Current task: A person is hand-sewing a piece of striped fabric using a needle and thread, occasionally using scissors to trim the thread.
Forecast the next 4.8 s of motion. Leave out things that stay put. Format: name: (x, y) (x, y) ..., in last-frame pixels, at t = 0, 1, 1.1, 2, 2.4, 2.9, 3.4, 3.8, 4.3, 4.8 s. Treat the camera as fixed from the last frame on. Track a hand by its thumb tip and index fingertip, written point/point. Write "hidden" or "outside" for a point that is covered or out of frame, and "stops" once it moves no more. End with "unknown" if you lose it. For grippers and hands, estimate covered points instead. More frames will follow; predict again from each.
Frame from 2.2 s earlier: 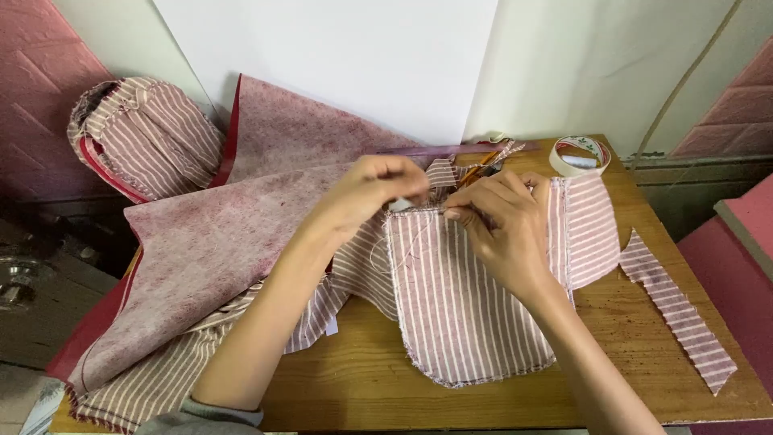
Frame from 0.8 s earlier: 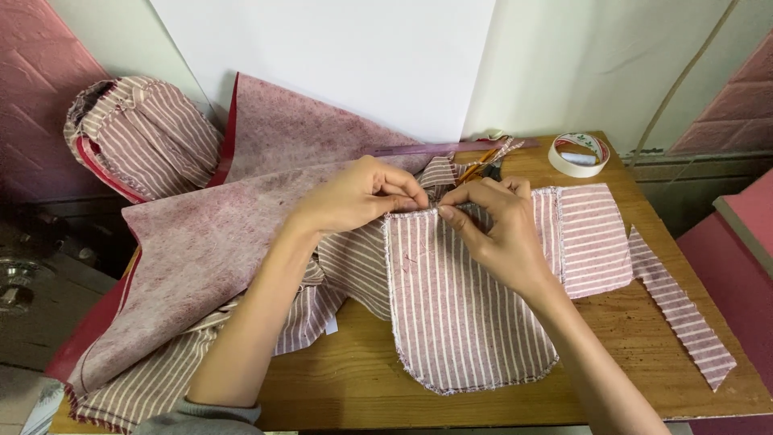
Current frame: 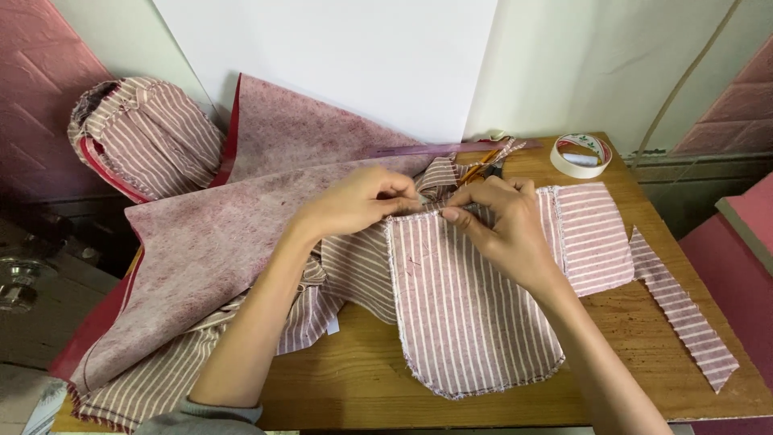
pink striped fabric pouch piece: (483, 290) (485, 277) (480, 278) (480, 279) (479, 281) (475, 285) (472, 294) (469, 302) (471, 302) (465, 306)
sewing needle with thread: (423, 207) (452, 224) (427, 217) (438, 194) (434, 197) (433, 198) (433, 209) (405, 193) (391, 151) (298, 95)
left hand: (409, 206)/(415, 214) (441, 222)/(445, 232) (414, 216)/(421, 222) (426, 209)/(427, 211) (423, 211)/(424, 220) (424, 212)/(428, 201) (429, 197)/(429, 211) (400, 159)/(406, 188) (368, 126)/(379, 139) (295, 96)/(302, 94)
right hand: (444, 212)/(446, 213) (465, 195)/(467, 199) (456, 194)/(461, 195) (459, 185)/(463, 192) (456, 189)/(457, 193) (457, 208)/(450, 202) (442, 213)/(443, 215) (436, 221)/(435, 218) (440, 222)/(434, 216) (435, 230)/(432, 225)

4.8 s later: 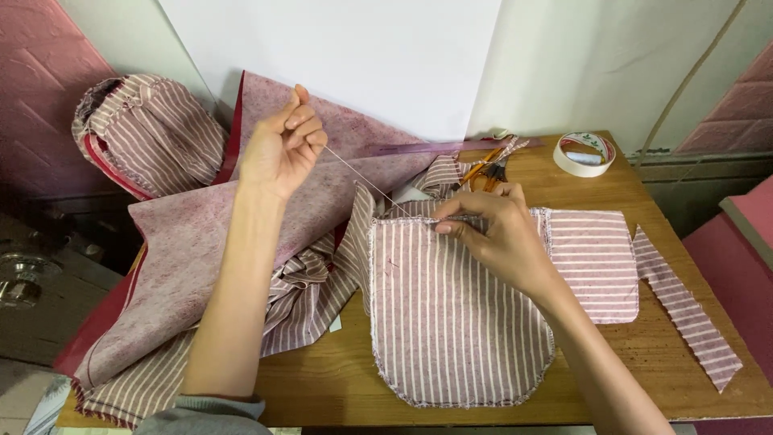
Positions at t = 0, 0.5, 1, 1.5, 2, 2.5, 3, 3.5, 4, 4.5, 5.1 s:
pink striped fabric pouch piece: (466, 304) (469, 300) (470, 300) (470, 302) (470, 303) (473, 296) (472, 283) (474, 284) (474, 284) (469, 291) (467, 293)
sewing needle with thread: (300, 94) (422, 207) (420, 210) (430, 214) (427, 212) (424, 191) (420, 161) (440, 193) (440, 194) (434, 199) (426, 189)
left hand: (297, 95)/(303, 93) (415, 208)/(422, 209) (409, 208)/(422, 215) (422, 214)/(434, 219) (422, 211)/(429, 221) (450, 217)/(451, 220) (413, 176)/(417, 174) (434, 202)/(433, 209) (431, 202)/(432, 210) (427, 210)/(430, 193) (423, 179)/(427, 190)
right hand: (436, 229)/(433, 224) (444, 219)/(439, 216) (444, 218)/(440, 216) (441, 217)/(440, 213) (442, 220)/(442, 217) (457, 216)/(457, 212) (458, 195)/(461, 191) (461, 192)/(461, 192) (459, 194)/(460, 192) (449, 206)/(450, 207) (445, 210)/(447, 216)

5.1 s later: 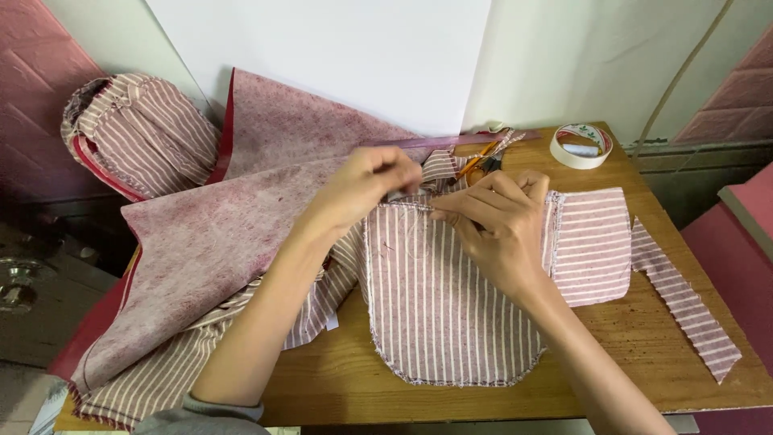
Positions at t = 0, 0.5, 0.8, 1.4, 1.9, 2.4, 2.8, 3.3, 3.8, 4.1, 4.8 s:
sewing needle with thread: (420, 184) (356, 133) (403, 185) (416, 203) (422, 209) (422, 207) (436, 195) (462, 174) (431, 175) (439, 184) (438, 191)
left hand: (417, 173)/(421, 184) (349, 120)/(360, 130) (396, 186)/(417, 180) (405, 201)/(422, 205) (412, 204)/(426, 212) (416, 209)/(422, 216) (433, 215)/(428, 212) (459, 182)/(464, 184) (420, 192)/(423, 172) (435, 197)/(433, 201) (432, 202)/(435, 191)
right hand: (439, 204)/(442, 210) (434, 212)/(434, 213) (434, 211)/(434, 212) (440, 206)/(443, 201) (437, 211)/(441, 212) (435, 210)/(439, 211) (443, 206)/(449, 203) (458, 190)/(454, 203) (458, 185)/(463, 181) (461, 182)/(466, 184) (455, 195)/(453, 192)

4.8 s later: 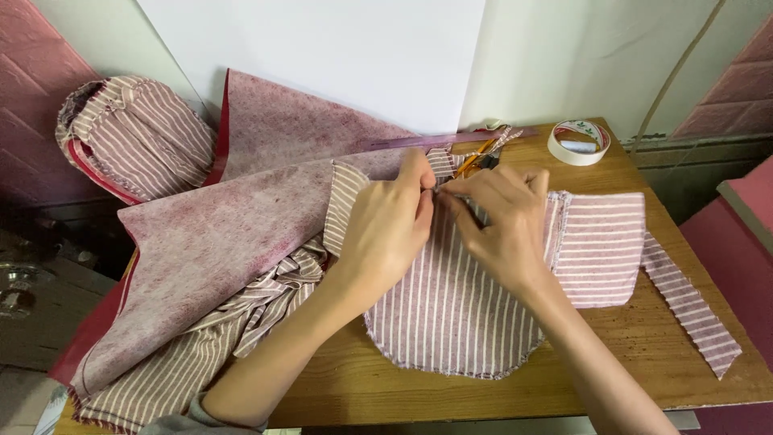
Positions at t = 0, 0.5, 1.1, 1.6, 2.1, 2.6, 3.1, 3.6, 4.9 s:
pink striped fabric pouch piece: (461, 278) (456, 283) (454, 298) (454, 295) (454, 295) (454, 296) (458, 292) (454, 279) (452, 279)
sewing needle with thread: (434, 190) (428, 197) (365, 132) (409, 202) (414, 204) (415, 204) (419, 187) (423, 163) (429, 184)
left hand: (427, 200)/(430, 190) (428, 192)/(422, 204) (358, 129)/(369, 139) (398, 199)/(411, 206) (402, 201)/(419, 209) (407, 205)/(410, 203) (427, 219)/(422, 211) (413, 172)/(420, 175) (416, 196)/(420, 201)
right hand: (450, 193)/(448, 190) (438, 194)/(435, 200) (436, 214)/(429, 211) (440, 210)/(430, 209) (441, 210)/(429, 205) (438, 207)/(429, 207) (433, 208)/(433, 205) (447, 188)/(448, 184) (454, 189)/(449, 188)

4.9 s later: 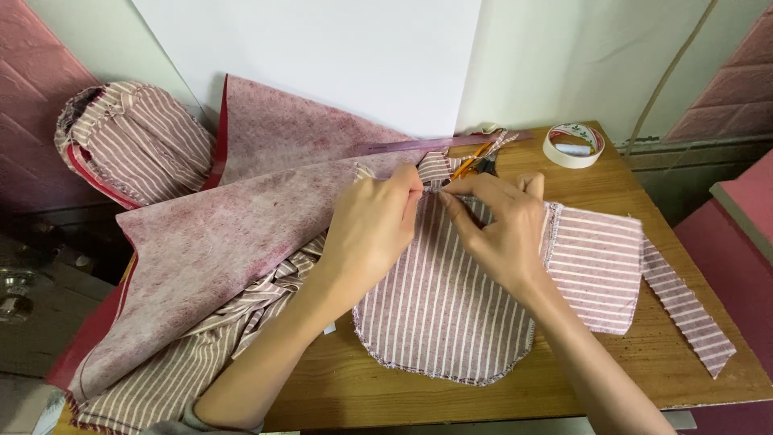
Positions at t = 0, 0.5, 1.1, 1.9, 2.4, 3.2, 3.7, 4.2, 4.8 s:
pink striped fabric pouch piece: (451, 283) (451, 285) (446, 296) stops
sewing needle with thread: (426, 188) (413, 162) (394, 176) (347, 142) (405, 206) (415, 210) stops
left hand: (414, 201)/(418, 205) (413, 166)/(403, 178) (392, 163)/(398, 177) (335, 133)/(350, 148) (393, 206)/(405, 208) (400, 208)/(421, 214) (399, 210)/(422, 213) (407, 211)/(415, 210) (393, 206)/(417, 213)
right hand: (452, 193)/(446, 192) (440, 199)/(432, 202) (441, 211)/(424, 227) (428, 218)/(433, 218) (432, 212)/(432, 214) (433, 210)/(435, 212) (434, 209)/(434, 213) (427, 212)/(427, 216) (429, 211)/(428, 216)

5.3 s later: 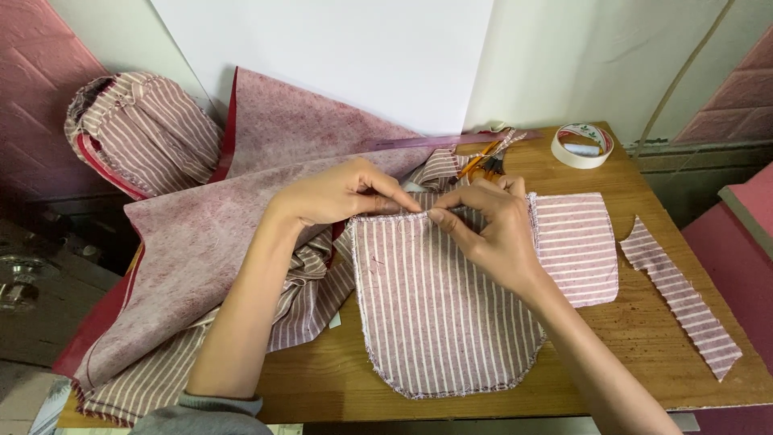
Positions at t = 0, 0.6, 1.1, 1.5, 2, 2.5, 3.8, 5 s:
pink striped fabric pouch piece: (451, 296) (450, 301) (457, 284) (462, 277) (461, 270) (461, 271) (446, 295) (449, 294)
sewing needle with thread: (420, 211) (421, 213) (433, 194) (446, 173) (448, 180) (447, 182) (369, 131) (420, 207)
left hand: (398, 207)/(423, 209) (412, 215)/(425, 218) (437, 207)/(439, 204) (435, 178)/(441, 178) (432, 186)/(438, 190) (438, 194)/(440, 199) (363, 126)/(372, 133) (413, 207)/(426, 211)
right hand: (437, 210)/(436, 212) (434, 214)/(434, 214) (448, 195)/(450, 197) (458, 187)/(460, 186) (468, 177)/(471, 180) (466, 175)/(468, 180) (437, 212)/(435, 210) (439, 210)/(436, 208)

